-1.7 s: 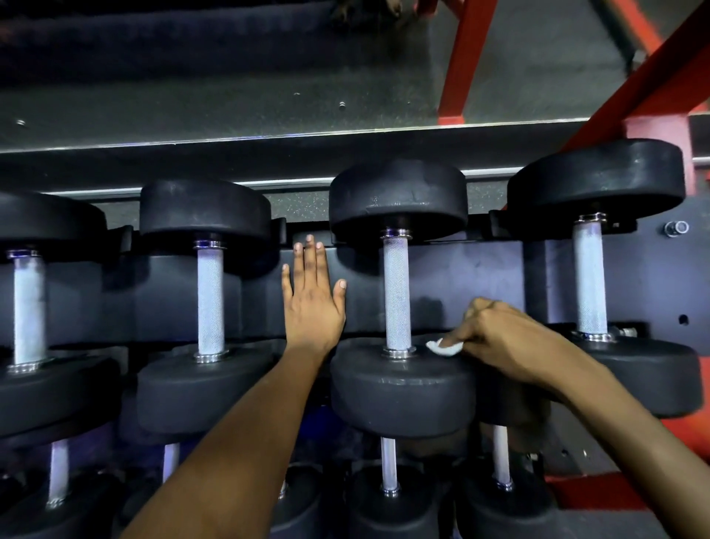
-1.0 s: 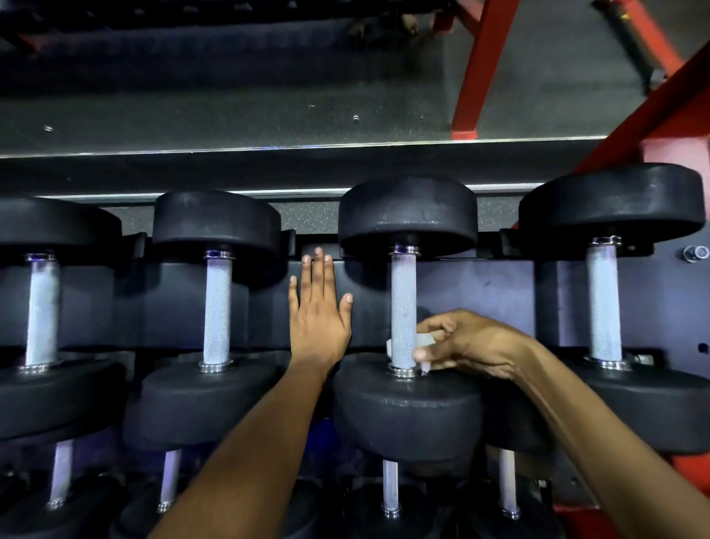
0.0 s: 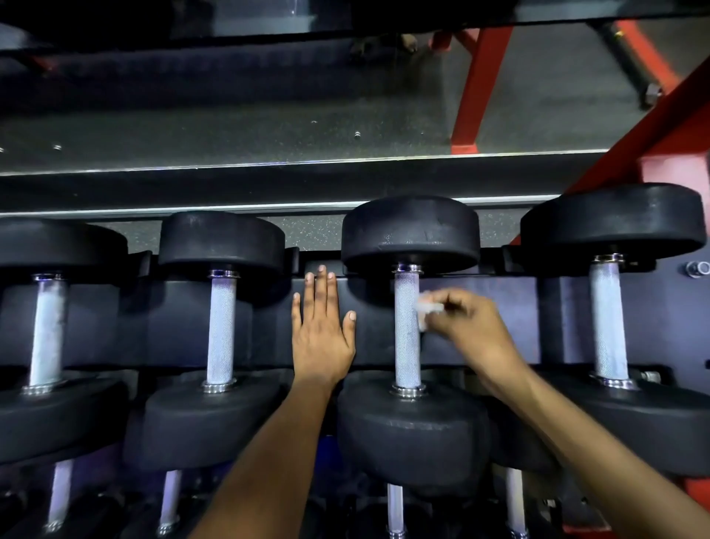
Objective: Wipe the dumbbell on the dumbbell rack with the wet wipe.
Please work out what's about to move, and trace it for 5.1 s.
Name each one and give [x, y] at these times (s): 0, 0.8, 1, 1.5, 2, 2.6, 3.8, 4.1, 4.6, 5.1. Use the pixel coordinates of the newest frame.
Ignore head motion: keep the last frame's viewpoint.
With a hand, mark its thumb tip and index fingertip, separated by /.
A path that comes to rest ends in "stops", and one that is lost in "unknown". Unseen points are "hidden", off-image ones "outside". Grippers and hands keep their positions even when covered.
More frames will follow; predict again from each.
white wet wipe: [426, 311] [414, 341] [394, 298] [392, 341] [390, 300] hidden [386, 278] [437, 289] hidden hidden
right hand: [418, 338]/[414, 331] [422, 351]/[406, 345] [408, 313]/[397, 305] [419, 352]/[401, 351] [410, 326]/[401, 324] [369, 323]/[368, 317] [416, 299]/[401, 296] [450, 288]/[440, 283] [374, 285]/[385, 276] [366, 278]/[385, 273]

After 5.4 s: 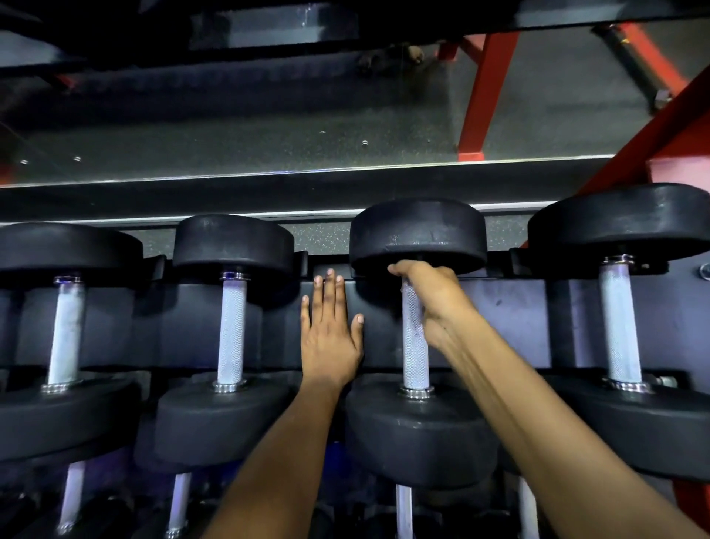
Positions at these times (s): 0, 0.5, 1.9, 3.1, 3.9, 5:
white wet wipe: hidden [419, 278] [444, 303] [438, 305] [266, 354] [245, 371]
left hand: [354, 313]/[331, 280] [352, 314]/[331, 280] [353, 315]/[331, 279] [348, 318]/[340, 298] [174, 319]/[170, 294] [202, 312]/[196, 279]
right hand: [388, 273]/[392, 270] [419, 277]/[418, 267] [451, 306]/[446, 299] [437, 309]/[426, 290] [272, 355]/[261, 345] [252, 374]/[234, 385]

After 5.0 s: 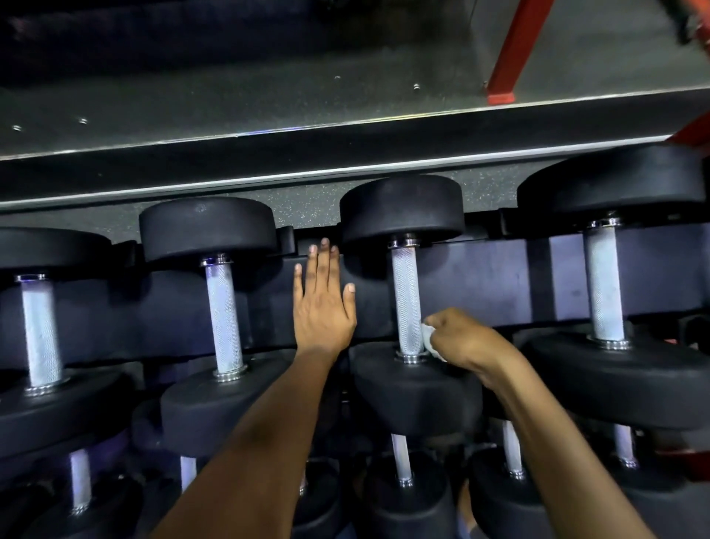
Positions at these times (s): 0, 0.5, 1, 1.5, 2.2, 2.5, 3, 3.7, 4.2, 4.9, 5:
white wet wipe: [430, 341] [419, 348] [407, 354] [424, 332] [424, 291] [429, 324] [424, 255] [402, 263] [392, 322] [428, 325] [432, 325]
right hand: [435, 343]/[427, 356] [375, 324]/[369, 317] [444, 351]/[405, 354] [420, 352]/[402, 339] [424, 287]/[412, 280] [423, 318]/[414, 317] [422, 271]/[420, 266] [418, 276]/[397, 269] [413, 330]/[400, 330] [378, 323]/[372, 309] [371, 310]/[364, 296]

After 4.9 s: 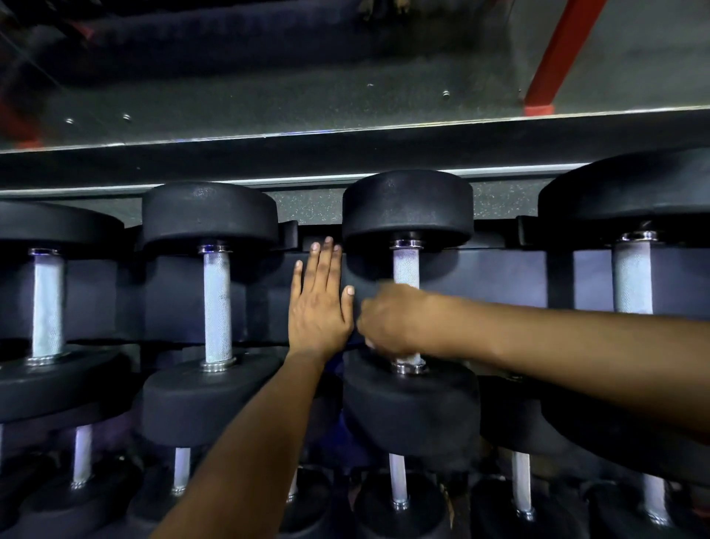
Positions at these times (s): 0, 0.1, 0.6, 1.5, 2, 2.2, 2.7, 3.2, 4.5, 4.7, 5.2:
white wet wipe: [426, 332] [430, 333] [458, 338] hidden hidden hidden [377, 262] [386, 293] [419, 259] [425, 252] [419, 289]
right hand: [374, 326]/[371, 311] [367, 311]/[363, 297] [470, 331]/[441, 330] [357, 254]/[395, 252] [380, 254]/[384, 252] [370, 255]/[384, 248] [372, 267]/[353, 263] [378, 279]/[385, 286] [368, 257]/[378, 251] [394, 252]/[411, 250] [385, 274]/[391, 276]

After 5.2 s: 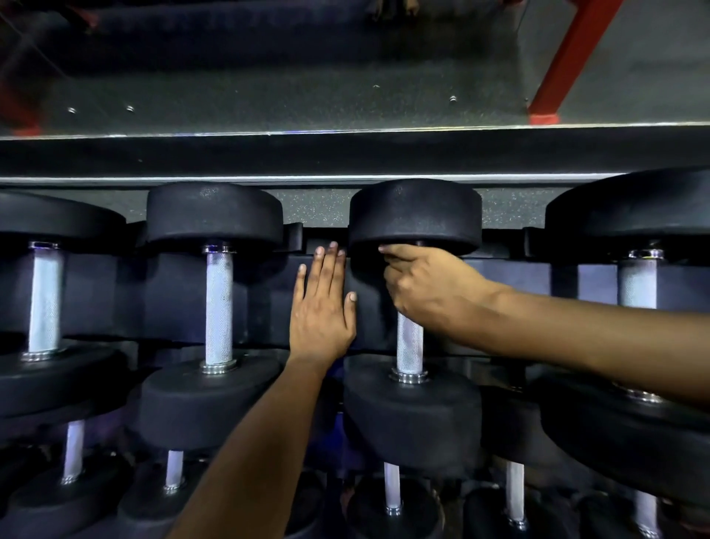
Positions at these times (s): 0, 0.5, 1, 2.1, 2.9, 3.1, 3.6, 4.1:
white wet wipe: [424, 298] [417, 333] [408, 373] [442, 337] hidden hidden hidden hidden
right hand: [390, 281]/[396, 283] [383, 294]/[382, 294] [444, 374]/[404, 385] [441, 340]/[436, 330] unknown

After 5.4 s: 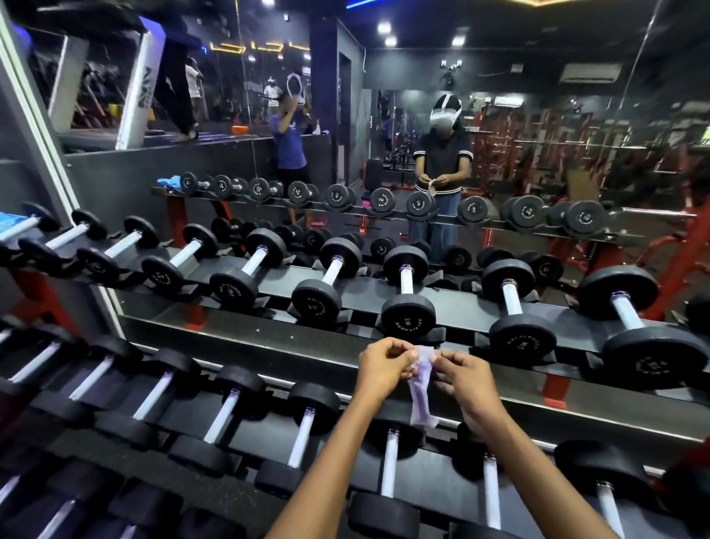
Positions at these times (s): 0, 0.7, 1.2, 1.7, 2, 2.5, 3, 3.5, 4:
white wet wipe: [422, 385] [418, 376] [425, 381] [421, 389] [417, 369] [426, 369] [407, 388] [420, 376] [443, 390]
left hand: [413, 357]/[415, 353] [419, 353]/[421, 352] [429, 354]/[427, 354] [420, 354]/[422, 360] [378, 350]/[391, 358] [413, 367]/[409, 362] [386, 371]/[395, 375] [378, 362]/[395, 376] [411, 369]/[413, 374]
right hand: [431, 358]/[424, 358] [424, 354]/[421, 353] [433, 355]/[427, 354] [435, 365]/[431, 364] [457, 363]/[449, 367] [424, 371]/[431, 367] [420, 391]/[419, 392] [431, 355]/[428, 348] [436, 349]/[437, 347]

